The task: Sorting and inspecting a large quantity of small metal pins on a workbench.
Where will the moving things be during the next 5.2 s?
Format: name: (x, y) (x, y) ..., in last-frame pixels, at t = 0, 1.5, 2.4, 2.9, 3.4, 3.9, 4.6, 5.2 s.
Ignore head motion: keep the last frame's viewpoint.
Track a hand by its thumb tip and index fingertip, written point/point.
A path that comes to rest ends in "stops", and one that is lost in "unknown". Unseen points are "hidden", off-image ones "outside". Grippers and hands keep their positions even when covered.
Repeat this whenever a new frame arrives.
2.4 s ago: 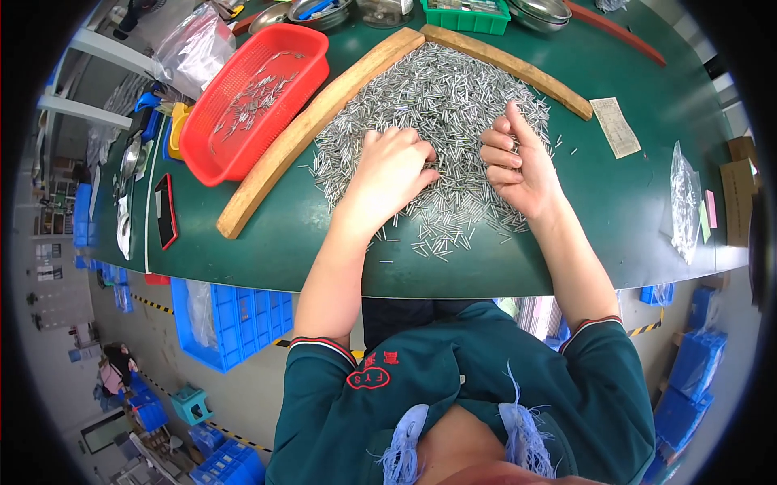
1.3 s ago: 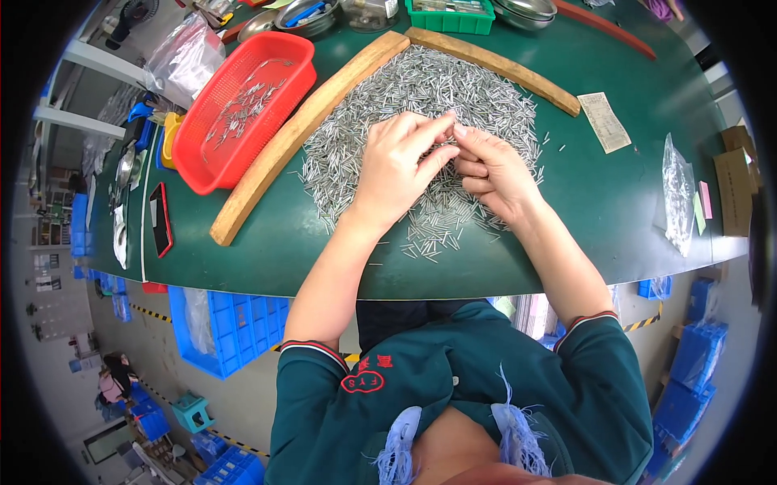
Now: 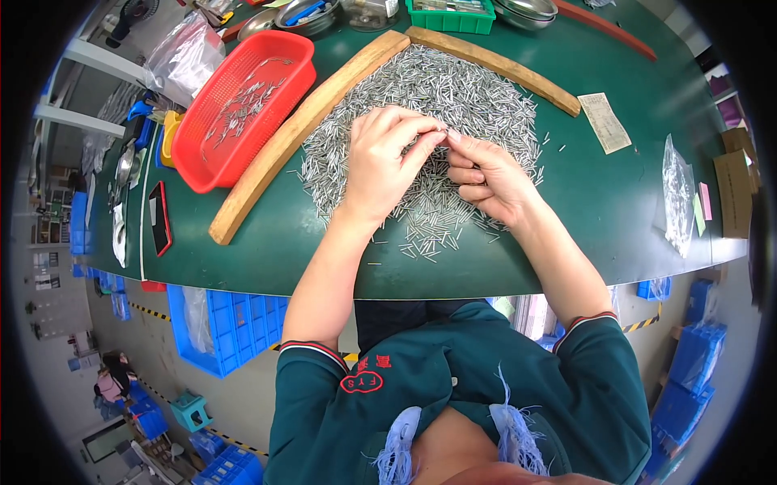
handful of small metal pins: (475, 167) (476, 167) (505, 152) (496, 151) (478, 165) stops
pinch of small metal pins: hidden hidden hidden (426, 146) (425, 124) (438, 128) (431, 119) (446, 132)
left hand: (435, 136)/(434, 127) (448, 145)/(455, 126) (405, 128)/(400, 118) (427, 158)/(422, 147) (428, 129)/(427, 119) (431, 132)/(425, 126) (427, 129)/(428, 123) (436, 139)/(445, 126)
right hand: (453, 133)/(437, 142) (456, 135)/(454, 143) (498, 105)/(493, 124) (492, 107)/(473, 117) (459, 128)/(444, 146) (455, 130)/(436, 140) (457, 129)/(440, 137) (455, 130)/(443, 140)

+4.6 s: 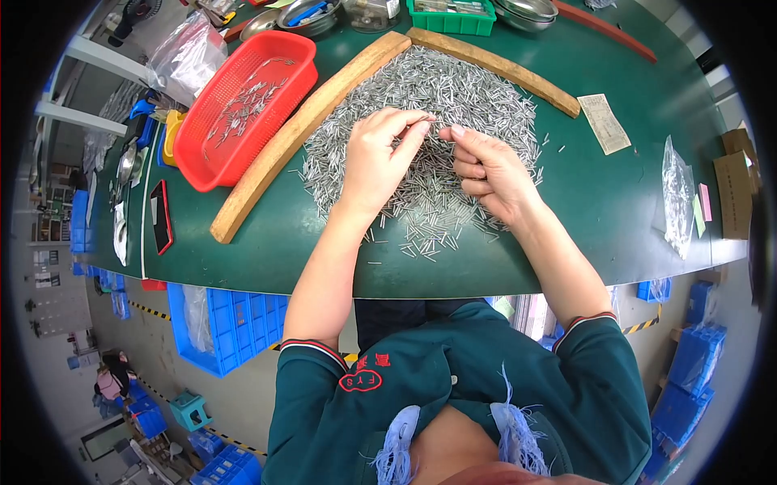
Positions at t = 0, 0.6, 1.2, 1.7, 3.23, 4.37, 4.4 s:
handful of small metal pins: (481, 162) (478, 166) (482, 160) (480, 164) (494, 154) (485, 174) (485, 174)
pinch of small metal pins: (431, 120) (446, 133) (434, 118) (439, 125) hidden hidden hidden
left hand: (427, 130)/(428, 123) (436, 139)/(445, 127) (431, 130)/(437, 107) (434, 133)/(444, 118) (425, 141)/(423, 134) (423, 124)/(431, 107) (423, 124)/(432, 107)
right hand: (457, 130)/(440, 137) (455, 131)/(443, 140) (460, 127)/(450, 137) (457, 129)/(442, 136) (483, 112)/(456, 126) (462, 137)/(448, 141) (463, 138)/(449, 143)

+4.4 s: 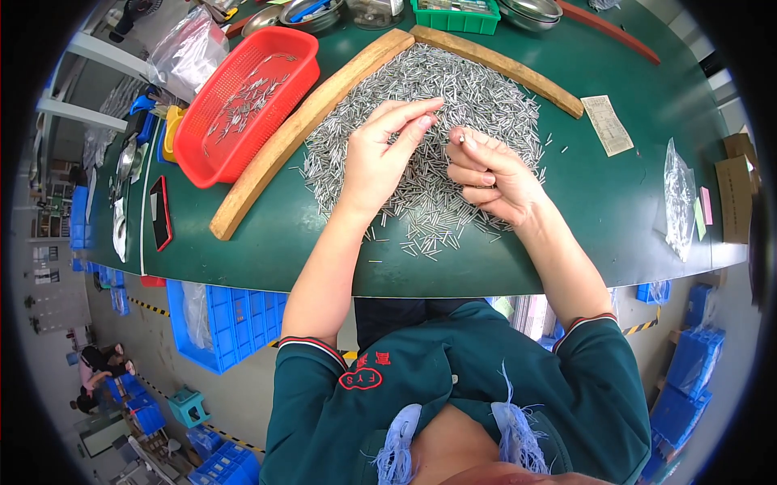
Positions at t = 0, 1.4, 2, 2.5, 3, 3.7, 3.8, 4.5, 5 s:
handful of small metal pins: (488, 173) (479, 170) (496, 151) (484, 161) (481, 164) (481, 165) (482, 165) (490, 160) (479, 166)
pinch of small metal pins: hidden hidden (425, 159) (433, 126) (432, 122) (442, 135) (443, 136) (431, 122) (450, 132)
left hand: (427, 122)/(435, 105) (456, 149)/(457, 97) (430, 174)/(422, 156) (430, 135)/(435, 124) (430, 130)/(438, 118) (440, 141)/(447, 126) (442, 142)/(449, 126) (437, 130)/(445, 111) (447, 136)/(458, 118)
right hand: (466, 136)/(453, 141) (462, 129)/(452, 143) (494, 108)/(483, 128) (463, 126)/(450, 137) (457, 132)/(442, 140) (458, 130)/(446, 145) (457, 129)/(448, 145) (477, 123)/(470, 138) (458, 133)/(450, 141)

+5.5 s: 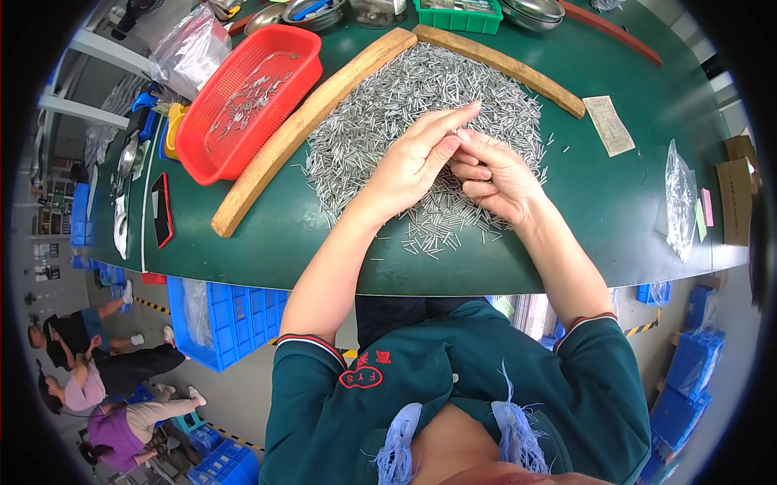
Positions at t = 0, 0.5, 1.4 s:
left hand: (460, 138)/(476, 109) (461, 143)/(481, 113) (466, 150)/(484, 125)

